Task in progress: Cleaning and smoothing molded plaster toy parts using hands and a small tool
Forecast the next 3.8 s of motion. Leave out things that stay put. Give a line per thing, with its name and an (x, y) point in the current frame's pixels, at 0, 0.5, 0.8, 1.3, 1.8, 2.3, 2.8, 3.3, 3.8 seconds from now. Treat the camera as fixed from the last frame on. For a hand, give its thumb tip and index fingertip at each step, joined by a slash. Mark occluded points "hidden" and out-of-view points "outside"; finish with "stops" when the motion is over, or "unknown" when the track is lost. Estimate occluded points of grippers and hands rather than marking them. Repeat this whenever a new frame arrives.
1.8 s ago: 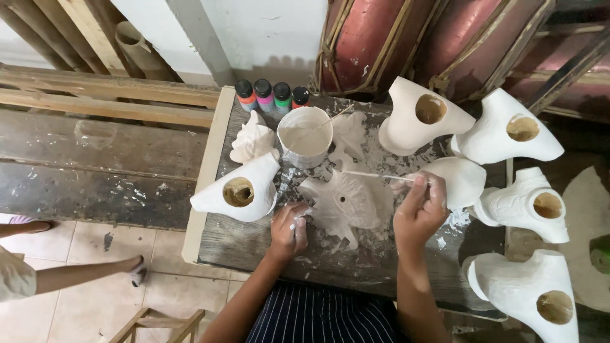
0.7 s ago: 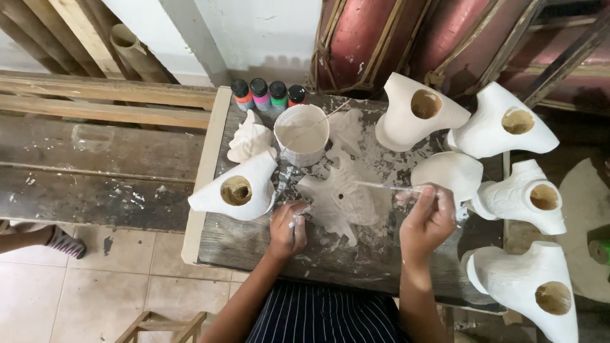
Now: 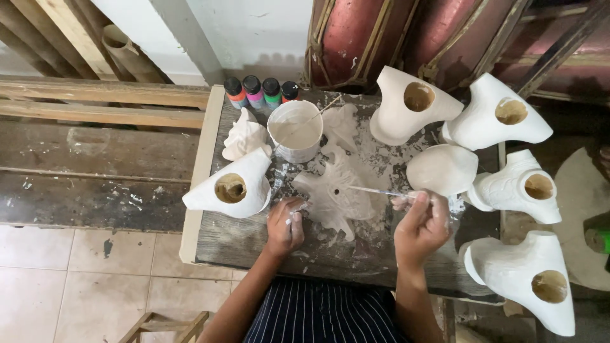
thin plaster-coated paintbrush: (383, 191) (392, 196) (391, 198) (394, 195) (383, 204) (391, 208) (396, 210) (386, 215) (386, 206)
right hand: (427, 193)/(413, 195) (436, 202)/(422, 204) (437, 204)/(423, 202) (435, 202)/(421, 201) (426, 208)/(411, 210) (438, 216)/(421, 215) (444, 220)/(429, 220) (430, 219)/(414, 220) (424, 205)/(408, 209)

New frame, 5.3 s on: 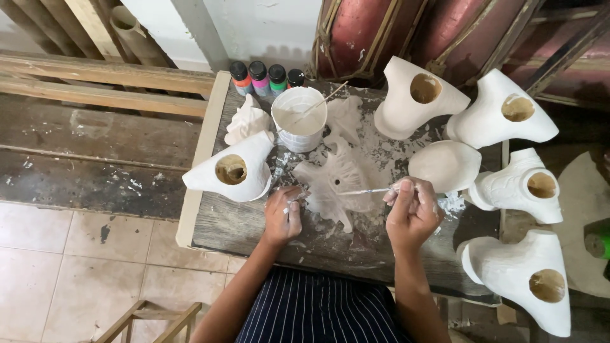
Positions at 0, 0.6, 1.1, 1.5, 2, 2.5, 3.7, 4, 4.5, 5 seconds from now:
thin plaster-coated paintbrush: (375, 191) (367, 179) (369, 175) (377, 184) (385, 177) (377, 177) (358, 170) (359, 182) stops
right hand: (408, 179)/(394, 186) (398, 167)/(384, 173) (400, 163)/(385, 171) (415, 166)/(400, 177) (423, 168)/(408, 172) (410, 158)/(395, 165) (376, 157)/(366, 167) (379, 158)/(371, 170) (377, 166)/(368, 178) (371, 168)/(362, 181)

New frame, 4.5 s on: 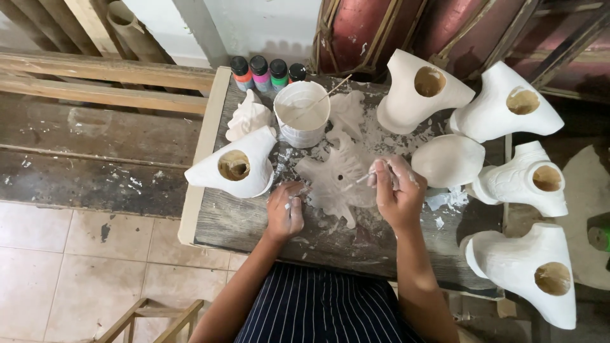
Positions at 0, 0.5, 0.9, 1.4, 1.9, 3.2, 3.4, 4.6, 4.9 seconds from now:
thin plaster-coated paintbrush: (364, 178) (367, 175) (362, 183) (359, 184) (339, 112) (398, 172) (397, 168) (396, 177) (398, 175)
right hand: (381, 162)/(371, 174) (375, 164)/(365, 177) (373, 167)/(366, 183) (366, 170)/(361, 181) (371, 105)/(360, 106) (449, 160)/(434, 170) (442, 161)/(427, 168) (440, 158)/(425, 164) (444, 159)/(428, 163)

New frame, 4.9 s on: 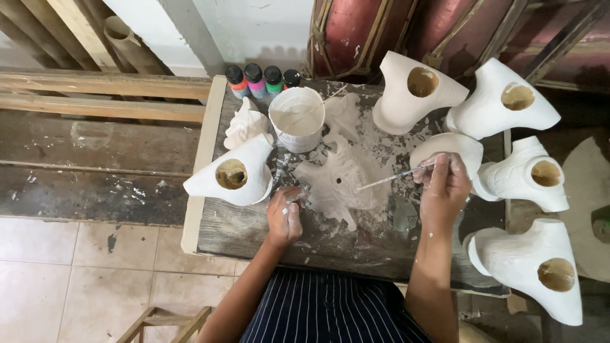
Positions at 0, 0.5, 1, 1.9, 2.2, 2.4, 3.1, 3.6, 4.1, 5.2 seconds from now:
thin plaster-coated paintbrush: (397, 175) (399, 172) (392, 163) (384, 156) (387, 149) (384, 150) (384, 142) (385, 144) (391, 149) (399, 158)
right hand: (443, 157)/(427, 161) (447, 157)/(430, 162) (440, 149)/(424, 154) (427, 136)/(412, 145) (424, 132)/(410, 140) (425, 129)/(412, 139) (430, 128)/(415, 133) (425, 129)/(412, 133) (436, 132)/(420, 139) (443, 150)/(428, 151)

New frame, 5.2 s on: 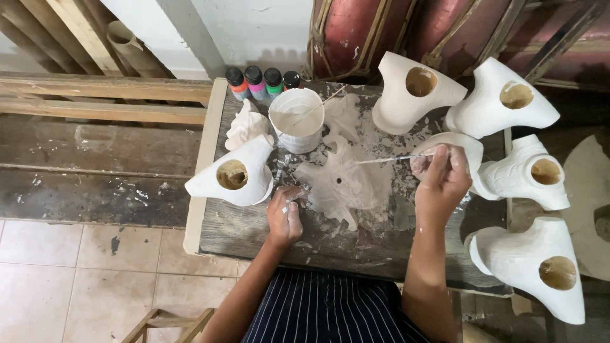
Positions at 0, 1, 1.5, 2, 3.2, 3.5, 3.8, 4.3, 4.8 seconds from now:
thin plaster-coated paintbrush: (398, 158) (402, 161) (403, 169) (404, 180) (402, 177) (398, 180) (398, 175) (400, 171) (393, 170)
right hand: (442, 150)/(427, 151) (447, 153)/(431, 158) (453, 161)/(435, 166) (453, 172)/(435, 177) (452, 171)/(434, 176) (441, 171)/(424, 175) (446, 168)/(429, 173) (444, 168)/(428, 167) (435, 161)/(418, 164)

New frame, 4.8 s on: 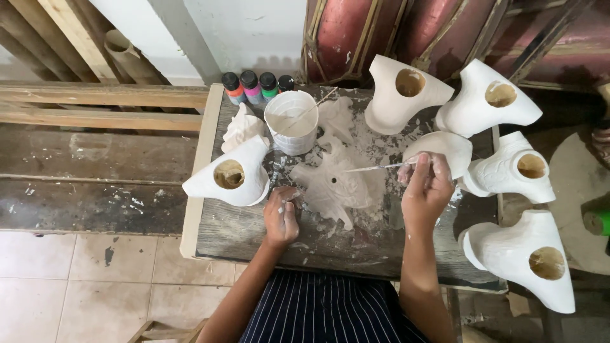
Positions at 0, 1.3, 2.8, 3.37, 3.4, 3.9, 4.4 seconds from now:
thin plaster-coated paintbrush: (385, 167) (376, 162) (357, 186) (354, 197) (349, 195) (346, 192) (359, 201)
left hand: (286, 204)/(298, 193) (282, 202)/(296, 191) (278, 204)/(298, 197) (278, 202)/(298, 193) (278, 202)/(298, 194) (289, 196)/(299, 185) (293, 188)/(303, 178)
right hand: (425, 156)/(409, 160) (414, 152)/(397, 158) (377, 175)/(367, 184) (369, 184)/(360, 193) (370, 185)/(361, 192) (356, 186)/(348, 195) (374, 189)/(365, 195)

